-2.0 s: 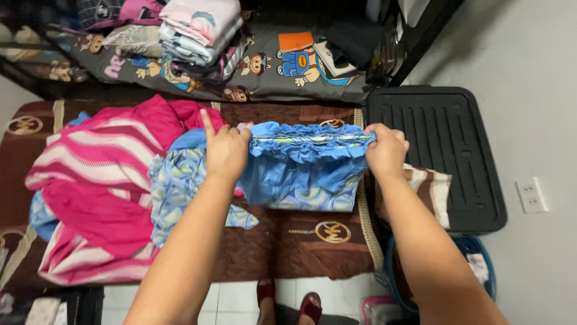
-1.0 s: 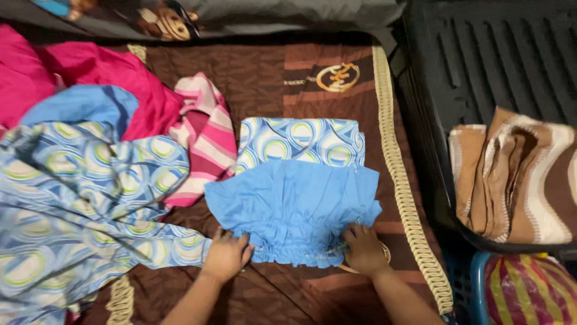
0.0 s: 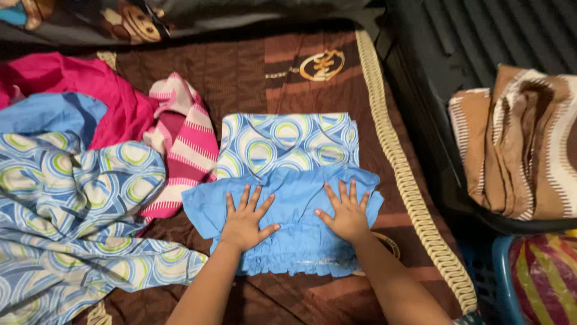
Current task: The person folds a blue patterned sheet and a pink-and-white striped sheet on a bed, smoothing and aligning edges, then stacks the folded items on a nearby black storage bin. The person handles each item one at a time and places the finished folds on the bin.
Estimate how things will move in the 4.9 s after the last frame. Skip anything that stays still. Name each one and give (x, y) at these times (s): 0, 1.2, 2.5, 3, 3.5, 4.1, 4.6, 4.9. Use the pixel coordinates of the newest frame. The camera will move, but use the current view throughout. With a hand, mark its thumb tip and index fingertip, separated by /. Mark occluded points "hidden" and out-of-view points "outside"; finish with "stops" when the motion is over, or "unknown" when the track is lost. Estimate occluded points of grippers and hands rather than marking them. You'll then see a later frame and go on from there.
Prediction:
blue patterned ruffled sheet: (288, 192) (281, 195) (280, 207) (278, 208) (280, 214) (290, 217) (275, 214) (282, 220)
left hand: (278, 223)/(272, 191) (223, 169)/(220, 175) (208, 210)/(223, 215) (236, 249)/(236, 237) (228, 258)/(229, 248) (300, 172)/(281, 150) (334, 205)/(341, 191) (300, 177)/(299, 169)
right hand: (317, 209)/(328, 181) (321, 172)/(329, 171) (334, 201)/(335, 193) (340, 198)/(359, 162) (317, 202)/(310, 192) (316, 250)/(313, 241) (321, 250)/(317, 243) (323, 245)/(321, 239)

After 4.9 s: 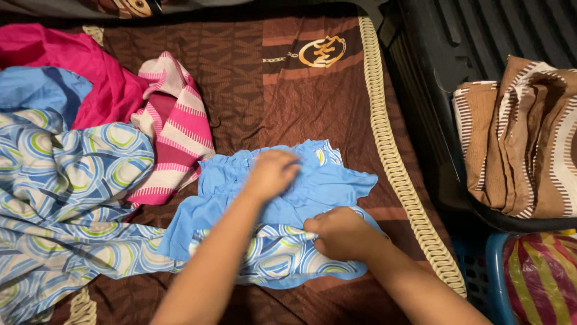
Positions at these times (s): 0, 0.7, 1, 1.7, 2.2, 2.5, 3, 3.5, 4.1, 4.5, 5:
blue patterned ruffled sheet: (278, 214) (285, 219) (274, 211) (276, 211) (280, 213) (279, 203) (271, 199) (276, 189) (254, 185) (215, 197) (209, 193)
left hand: (298, 170)/(297, 161) (207, 217)/(207, 204) (224, 180)/(221, 165) (234, 213)/(229, 186) (195, 259)/(191, 256) (171, 237)/(178, 242) (233, 256)/(217, 221) (254, 220)/(258, 204) (269, 222)/(271, 201) (258, 245)/(256, 231) (216, 230)/(215, 209)
right hand: (320, 242)/(318, 235) (336, 184)/(326, 179) (300, 162)/(299, 141) (332, 187)/(335, 167) (354, 244)/(353, 241) (393, 198)/(383, 199) (310, 240)/(310, 212) (291, 243)/(290, 239) (268, 201)/(284, 183) (222, 223)/(212, 214) (200, 270)/(187, 231)

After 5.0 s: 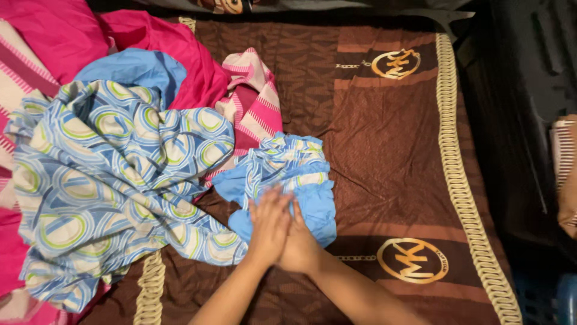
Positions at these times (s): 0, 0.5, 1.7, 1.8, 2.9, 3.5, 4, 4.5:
blue patterned ruffled sheet: (283, 182) (292, 201) outside outside outside outside outside outside
left hand: (284, 217)/(286, 198) (258, 187)/(264, 188) outside outside outside outside outside (353, 140)/(382, 103)
right hand: (265, 250)/(259, 213) (310, 193)/(306, 186) outside outside outside outside outside outside

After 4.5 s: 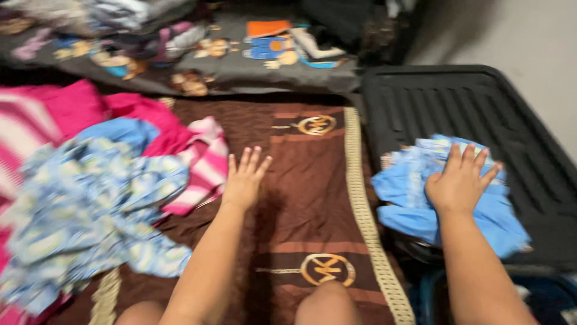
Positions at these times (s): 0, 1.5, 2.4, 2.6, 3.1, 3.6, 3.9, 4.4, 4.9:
blue patterned ruffled sheet: (442, 194) (479, 169) stops
blue patterned ruffled sheet: (99, 208) outside hidden outside outside outside outside outside outside
left hand: (254, 180)/(269, 153) (101, 197)/(86, 175) unknown
right hand: (435, 172)/(454, 147) (103, 168)/(115, 171) unknown

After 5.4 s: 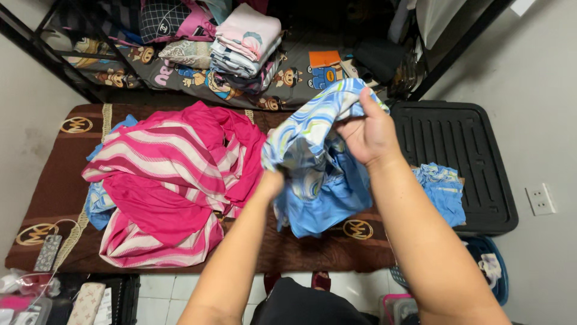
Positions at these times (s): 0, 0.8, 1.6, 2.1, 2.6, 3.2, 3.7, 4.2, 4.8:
blue patterned ruffled sheet: (319, 158) (298, 179) (306, 188) (296, 193) (289, 189) (299, 194) (315, 177) (302, 188) (311, 173)
left hand: (285, 165)/(285, 157) (239, 118)/(251, 124) (321, 165)/(307, 136) (304, 148)/(296, 144) (288, 134)/(294, 144) (305, 162)/(305, 145) (285, 165)/(286, 154) (306, 155)/(311, 144) (279, 153)/(275, 149)
right hand: (365, 90)/(344, 87) (344, 137)/(337, 132) (338, 125)/(329, 120) (314, 173)/(315, 144) (315, 173)/(295, 143) (312, 145)/(311, 137) (381, 109)/(384, 105) (318, 167)/(321, 133) (352, 129)/(362, 129)

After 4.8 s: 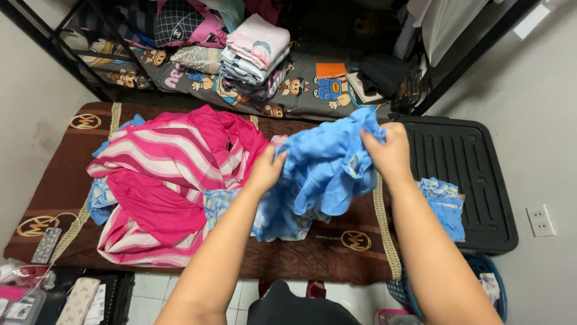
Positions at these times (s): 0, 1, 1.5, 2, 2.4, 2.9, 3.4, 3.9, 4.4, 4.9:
blue patterned ruffled sheet: (317, 176) (318, 179) (316, 196) (322, 190) (321, 185) (320, 176) (321, 175) (323, 174) (319, 181) (301, 203)
left hand: (287, 154)/(283, 150) (256, 157)/(257, 151) (316, 155)/(321, 142) (305, 169)/(307, 157) (312, 156)/(303, 146) (255, 162)/(251, 157) (253, 148)/(262, 153) (257, 164)/(248, 156) (249, 167)/(249, 158) (290, 172)/(287, 160)
right hand: (362, 135)/(371, 136) (397, 143)/(408, 135) (326, 161)/(327, 148) (339, 154)/(343, 147) (353, 149)/(359, 140) (406, 138)/(407, 133) (409, 141)/(409, 136) (417, 143)/(418, 137) (401, 145)/(414, 133) (312, 170)/(315, 163)

